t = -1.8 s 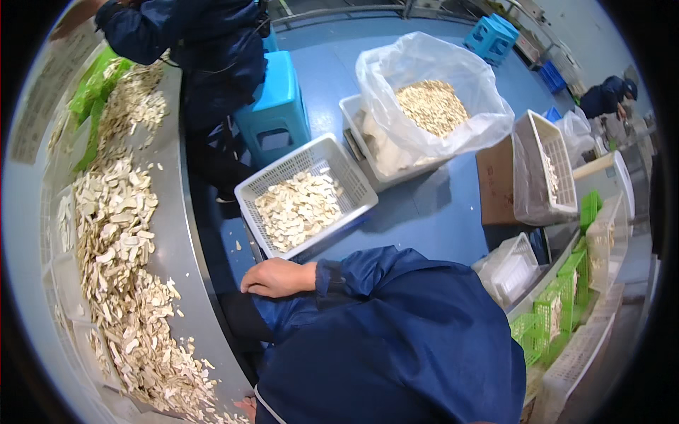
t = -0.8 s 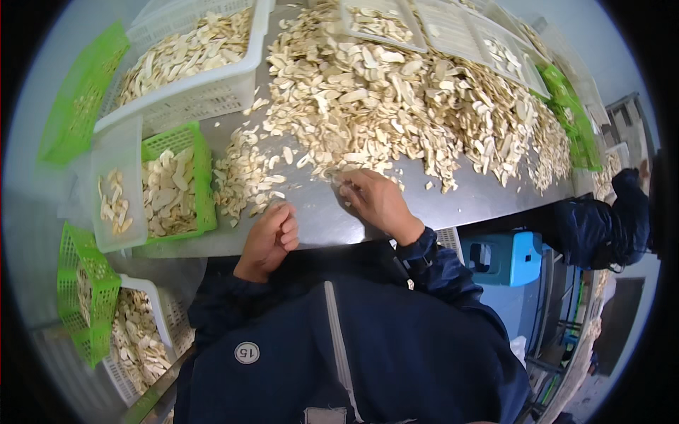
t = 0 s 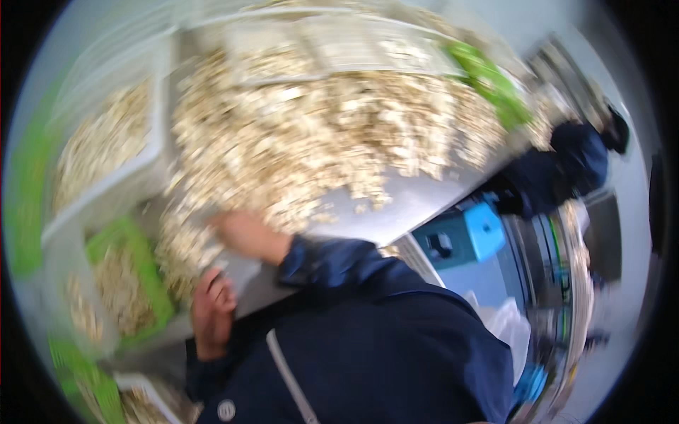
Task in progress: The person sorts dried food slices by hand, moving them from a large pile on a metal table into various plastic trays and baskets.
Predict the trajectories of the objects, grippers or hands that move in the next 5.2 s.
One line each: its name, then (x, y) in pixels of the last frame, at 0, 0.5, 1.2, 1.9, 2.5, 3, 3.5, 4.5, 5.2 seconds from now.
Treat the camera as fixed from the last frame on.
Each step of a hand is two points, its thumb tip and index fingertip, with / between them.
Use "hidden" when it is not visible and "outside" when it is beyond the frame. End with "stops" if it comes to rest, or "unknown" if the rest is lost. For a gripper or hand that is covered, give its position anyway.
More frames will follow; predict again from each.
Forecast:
left hand: (206, 283)/(214, 269) (202, 281)/(209, 280) (220, 276)/(233, 271) (218, 282)/(232, 283) (224, 285)/(237, 291) (219, 290)/(233, 291) (210, 295)/(230, 297) (223, 277)/(239, 269) (208, 279)/(218, 274)
right hand: (224, 236)/(212, 225) (195, 254)/(189, 244) (261, 232)/(249, 219) (231, 234)/(228, 225) (227, 252)/(214, 242) (221, 246)/(213, 237) (207, 275)/(198, 268) (208, 242)/(199, 233) (216, 238)/(216, 230)

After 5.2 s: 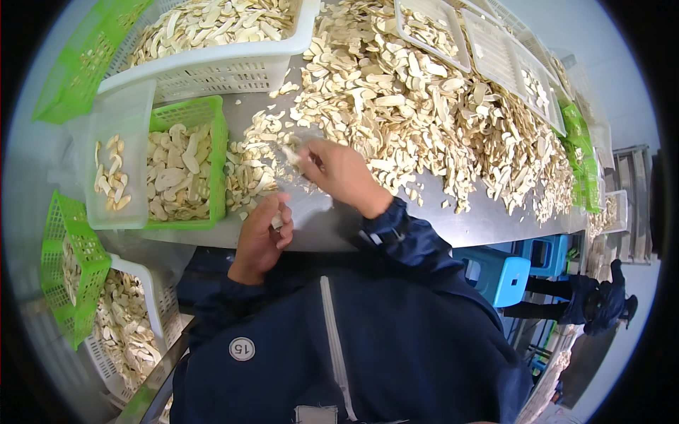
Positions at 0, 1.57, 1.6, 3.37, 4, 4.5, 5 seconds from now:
handful of dried slices: (277, 222) (306, 219) (308, 219) (298, 224) (300, 224) (274, 223) (286, 223)
pale oblong dried slice: hidden (334, 194) (319, 204) hidden hidden hidden hidden
left hand: (273, 199)/(284, 199) (304, 195)/(320, 198) (306, 193)/(323, 198) (302, 200)/(318, 196) (303, 200)/(320, 204) (269, 195)/(285, 202) (282, 194)/(304, 198)
right hand: (303, 164)/(305, 155) (352, 182)/(356, 176) (342, 188)/(346, 180) (321, 169)/(319, 159) (369, 181)/(366, 168) (328, 181)/(327, 167) (316, 197)/(308, 185)

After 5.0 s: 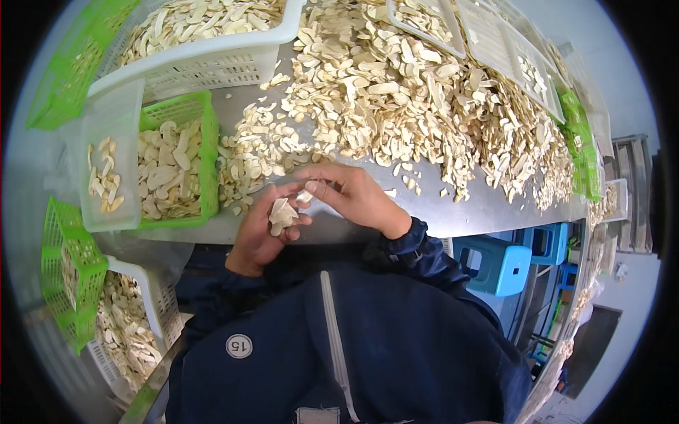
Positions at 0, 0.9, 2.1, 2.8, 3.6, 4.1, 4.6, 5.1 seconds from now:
handful of dried slices: (281, 215) (279, 208) (261, 205) (265, 201) hidden hidden (286, 216) (288, 214)
left hand: (277, 186)/(299, 189) (271, 183)/(289, 186) (250, 196)/(264, 195) (259, 184)/(267, 187) (326, 160)/(332, 167) (302, 156)/(308, 162) (283, 197)/(287, 202) (289, 189)/(300, 179)
right hand: (311, 188)/(303, 176) (417, 256)/(411, 255) (282, 213)/(283, 207) (319, 193)/(321, 187) (391, 228)/(395, 228) (411, 254)/(417, 248) (336, 201)/(336, 169) (351, 172)/(344, 153)

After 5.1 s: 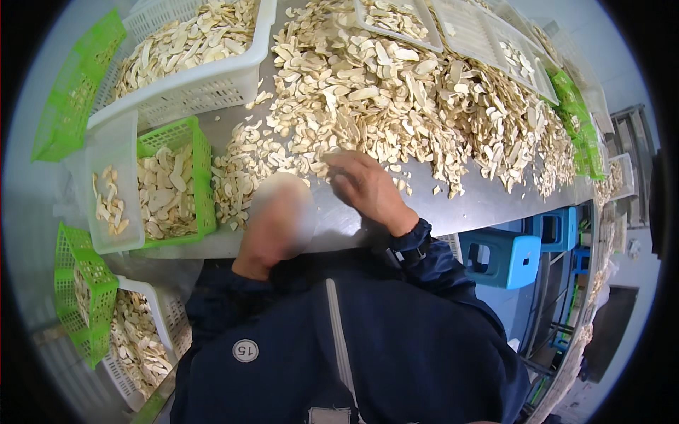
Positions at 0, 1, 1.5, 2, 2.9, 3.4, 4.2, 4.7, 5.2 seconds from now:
handful of dried slices: (284, 225) (286, 220) (294, 220) (287, 221) (277, 219) (277, 209) (268, 200) hidden hidden
left hand: (283, 202)/(293, 191) (279, 196)/(296, 195) (287, 194)/(307, 197) (278, 195)/(301, 196) (267, 195)/(284, 194) (280, 183)/(286, 190) (272, 185)/(288, 183) (296, 186)/(298, 193) (305, 185)/(307, 181)
right hand: (340, 179)/(331, 162) (345, 170)/(347, 157) (324, 179)/(325, 170) (332, 168)/(338, 166) (311, 161)/(308, 150) (303, 154)/(306, 147) (313, 157)/(318, 154) (323, 162)/(326, 160) (324, 160)/(327, 158)

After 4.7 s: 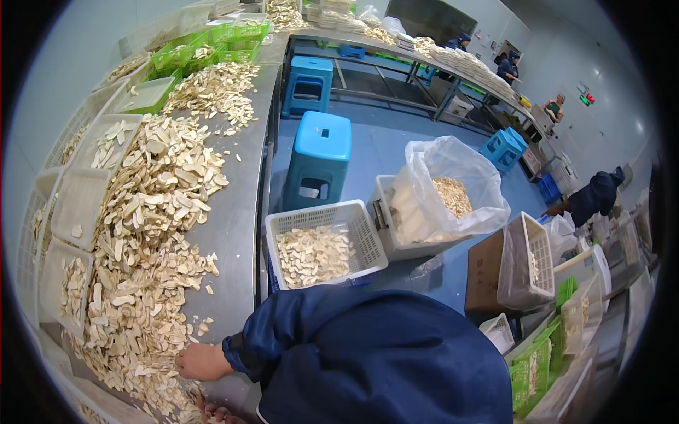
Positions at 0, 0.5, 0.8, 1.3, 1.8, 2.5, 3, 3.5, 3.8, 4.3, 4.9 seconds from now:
left hand: (215, 407)/(221, 405) (213, 400)/(212, 395) (217, 398)/(210, 391) (230, 423)/(228, 413) outside/(229, 412) outside/(223, 411) (221, 423)/(223, 410) outside/(230, 416) (226, 423)/(230, 416) (227, 423)/(230, 415) outside/(231, 419)
right hand: (196, 378)/(194, 374) (192, 381)/(191, 376) (194, 392)/(191, 383) (219, 380)/(208, 377) (213, 406)/(200, 409) (191, 394)/(177, 393) (184, 385)/(173, 381) (184, 378)/(175, 379) (182, 381)/(176, 379) (183, 381)/(178, 379) (205, 406)/(198, 404)

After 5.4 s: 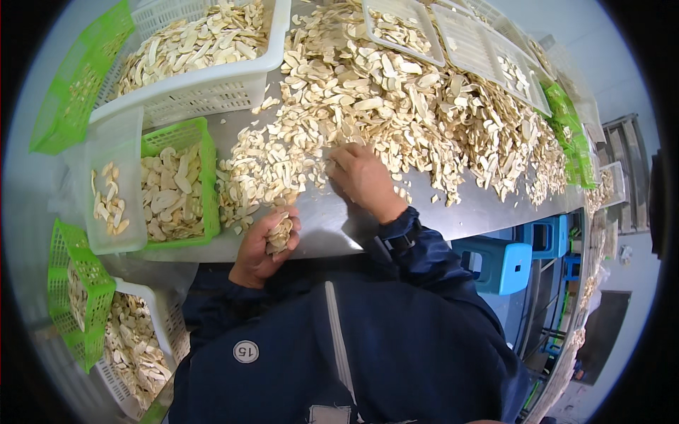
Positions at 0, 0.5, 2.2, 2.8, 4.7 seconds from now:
left hand: (274, 214)/(293, 214) (274, 216)/(287, 223) (267, 206)/(289, 207) (269, 198)/(292, 204) (255, 179)/(271, 190)
right hand: (335, 166)/(334, 157) (329, 170)/(336, 159) (307, 155)/(300, 143) (318, 152)/(310, 135) (314, 166)/(315, 150)

